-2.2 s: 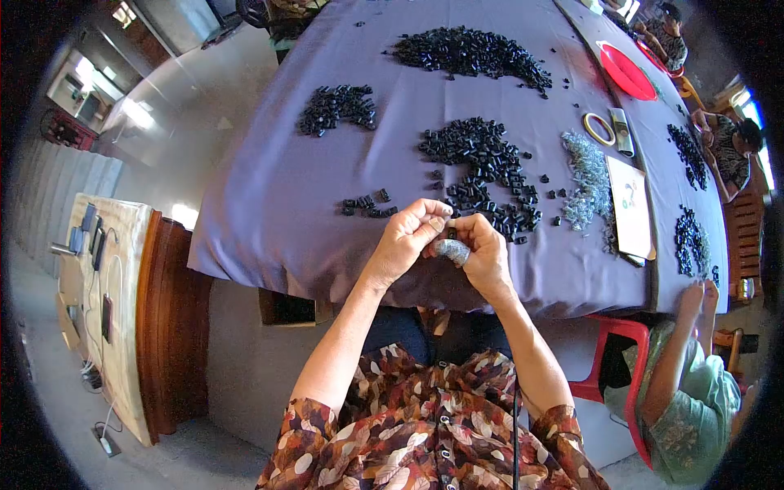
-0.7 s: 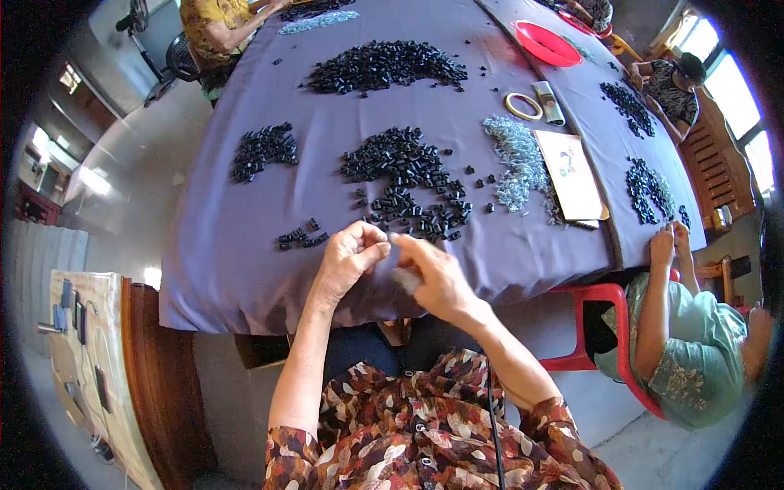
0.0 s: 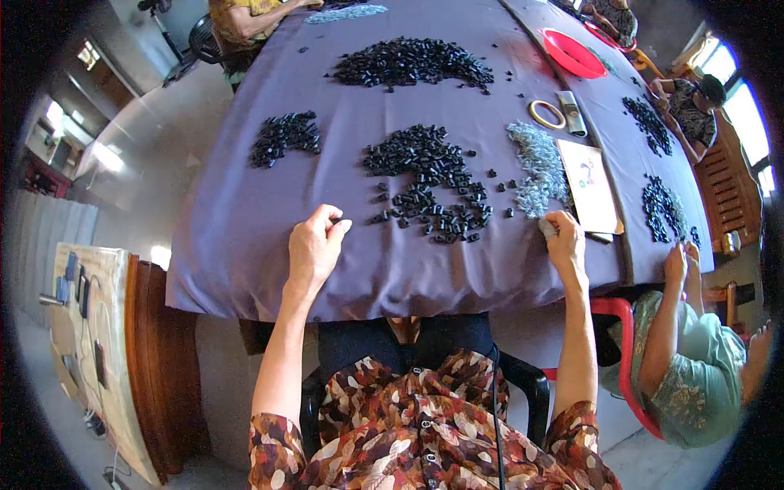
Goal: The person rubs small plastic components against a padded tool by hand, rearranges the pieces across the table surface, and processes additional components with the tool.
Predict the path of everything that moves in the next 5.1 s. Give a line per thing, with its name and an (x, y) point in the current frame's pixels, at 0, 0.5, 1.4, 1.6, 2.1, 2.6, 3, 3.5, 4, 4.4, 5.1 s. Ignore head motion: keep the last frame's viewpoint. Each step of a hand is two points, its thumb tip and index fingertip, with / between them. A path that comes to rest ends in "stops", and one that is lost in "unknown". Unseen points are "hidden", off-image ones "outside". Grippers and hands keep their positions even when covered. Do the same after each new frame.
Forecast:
left hand: (346, 223)/(337, 219) (371, 221)/(365, 218) (400, 227)/(399, 222) (403, 229)/(402, 222) (403, 236)/(404, 224) (401, 238)/(404, 229) (398, 234)/(399, 226) (403, 234)/(402, 226) stops
right hand: (548, 223)/(547, 219) (506, 233)/(509, 229) (471, 245)/(463, 229) (451, 250)/(441, 232) (431, 243)/(420, 224) (424, 241)/(420, 228) (427, 255)/(408, 233) (433, 200)/(420, 181) (469, 216)/(454, 198) (461, 191)/(454, 177) (470, 231)/(455, 210)

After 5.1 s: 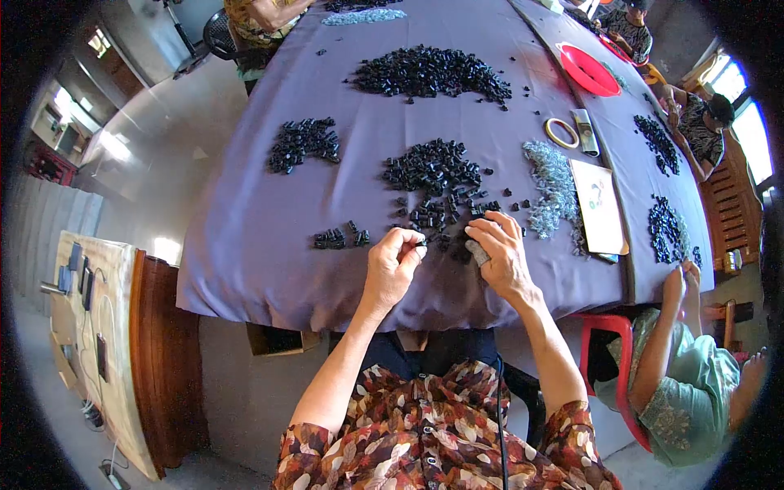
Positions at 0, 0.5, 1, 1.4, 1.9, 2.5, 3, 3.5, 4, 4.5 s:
right hand: (485, 250)/(472, 230) (486, 220)/(472, 205) (470, 217)/(455, 199) (488, 229)/(478, 213) (469, 218)/(457, 196) (470, 222)/(454, 204) (467, 229)/(447, 210) (469, 218)/(455, 201) (469, 210)/(454, 194) (465, 218)/(446, 198)

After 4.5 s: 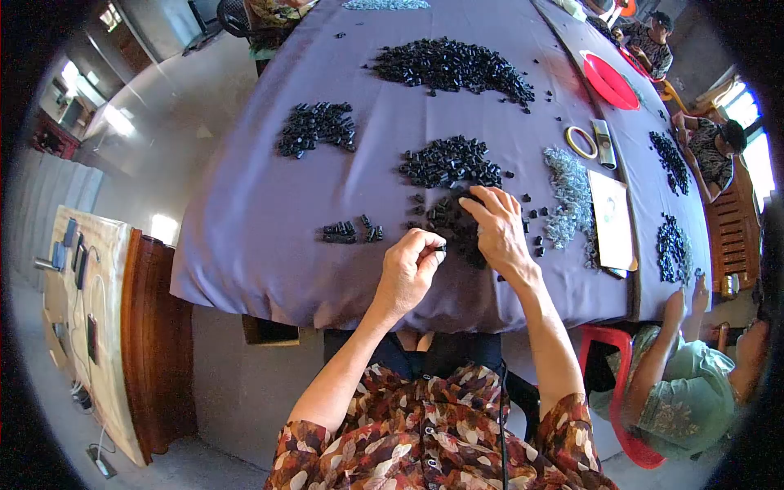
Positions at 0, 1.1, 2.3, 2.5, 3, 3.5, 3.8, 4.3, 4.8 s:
heap of black plastic caps: (461, 224) (462, 225) (471, 228) (471, 227) (478, 232) (499, 222) (499, 224) (491, 234) (488, 227)
right hand: (485, 222)/(468, 199) (489, 231)/(474, 212) (484, 232)/(467, 208) (486, 238)/(470, 216) (493, 210)/(494, 188) (485, 265)/(475, 231) (490, 282)/(481, 250) (519, 225)/(512, 207) (498, 186)/(500, 181)

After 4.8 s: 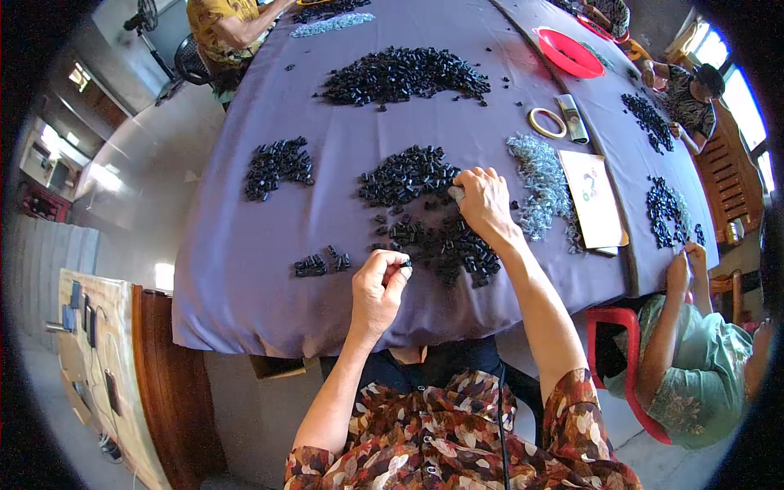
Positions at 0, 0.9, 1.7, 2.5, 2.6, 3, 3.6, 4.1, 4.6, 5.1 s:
left hand: (405, 269)/(402, 263) (401, 262)/(400, 257) (392, 261)/(396, 254) (390, 260)/(393, 257) (390, 261)/(393, 258) (388, 262)/(393, 261) (391, 270)/(393, 273) (390, 265)/(394, 264) (389, 267)/(392, 269) (393, 274)/(394, 279)
right hand: (459, 190)/(460, 184) (431, 259)/(419, 247) (408, 261)/(408, 256) (401, 262)/(401, 261) (402, 261)/(401, 260) (399, 263)/(401, 268) (393, 274)/(405, 278) (393, 271)/(406, 278) (393, 270)/(402, 277) (394, 279)/(407, 282)

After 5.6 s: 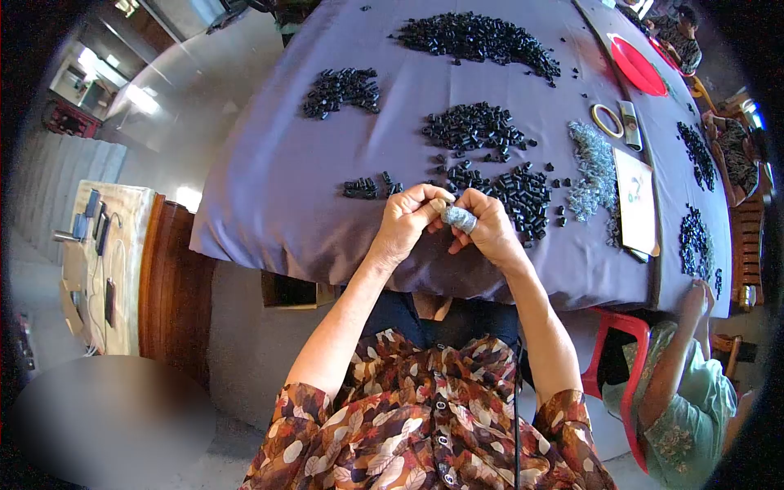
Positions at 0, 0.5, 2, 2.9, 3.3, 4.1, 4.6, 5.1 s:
left hand: (443, 201)/(449, 200) (442, 203)/(449, 204) (441, 195)/(447, 195) (441, 204)/(447, 205) (442, 199)/(446, 190) (451, 202)/(449, 185) (463, 219)/(464, 210) (462, 217)/(461, 211)
right hand: (446, 211)/(453, 218) (444, 213)/(450, 218) (445, 202)/(454, 213) (440, 206)/(456, 215) (437, 203)/(449, 204) (445, 213)/(444, 196) (507, 243)/(513, 223) (586, 233)/(587, 221)

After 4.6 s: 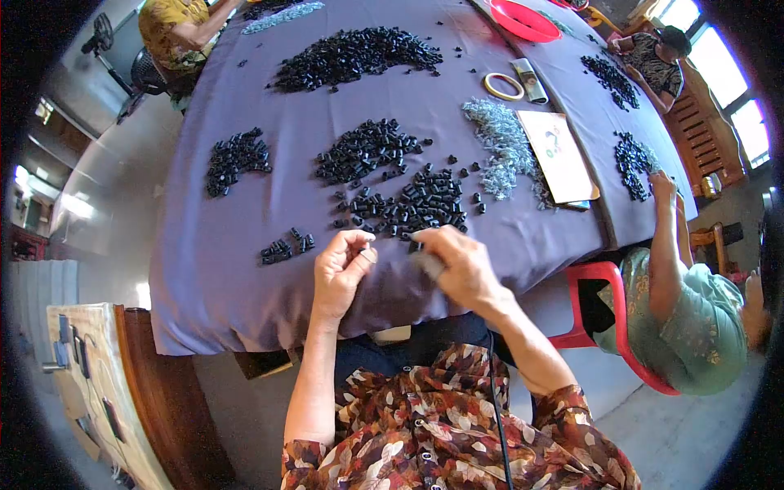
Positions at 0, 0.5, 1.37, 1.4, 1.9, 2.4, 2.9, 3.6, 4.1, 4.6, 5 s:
left hand: (373, 250)/(371, 240) (371, 248)/(369, 242) (372, 249)/(367, 243) (371, 249)/(367, 243) (370, 250)/(368, 243) (371, 249)/(368, 244) (372, 251)/(369, 244) (301, 242)/(299, 241) (309, 240)/(309, 234) (339, 232)/(346, 220) (364, 245)/(357, 230)
right hand: (423, 257)/(421, 236) (510, 210)/(506, 198) (509, 214)/(505, 202) (510, 215)/(507, 204) (518, 218)/(516, 207) (514, 217)/(510, 203) (500, 206)/(505, 204) (503, 218)/(503, 206) (503, 216)/(500, 203) (507, 217)/(499, 203) (492, 218)/(492, 210)

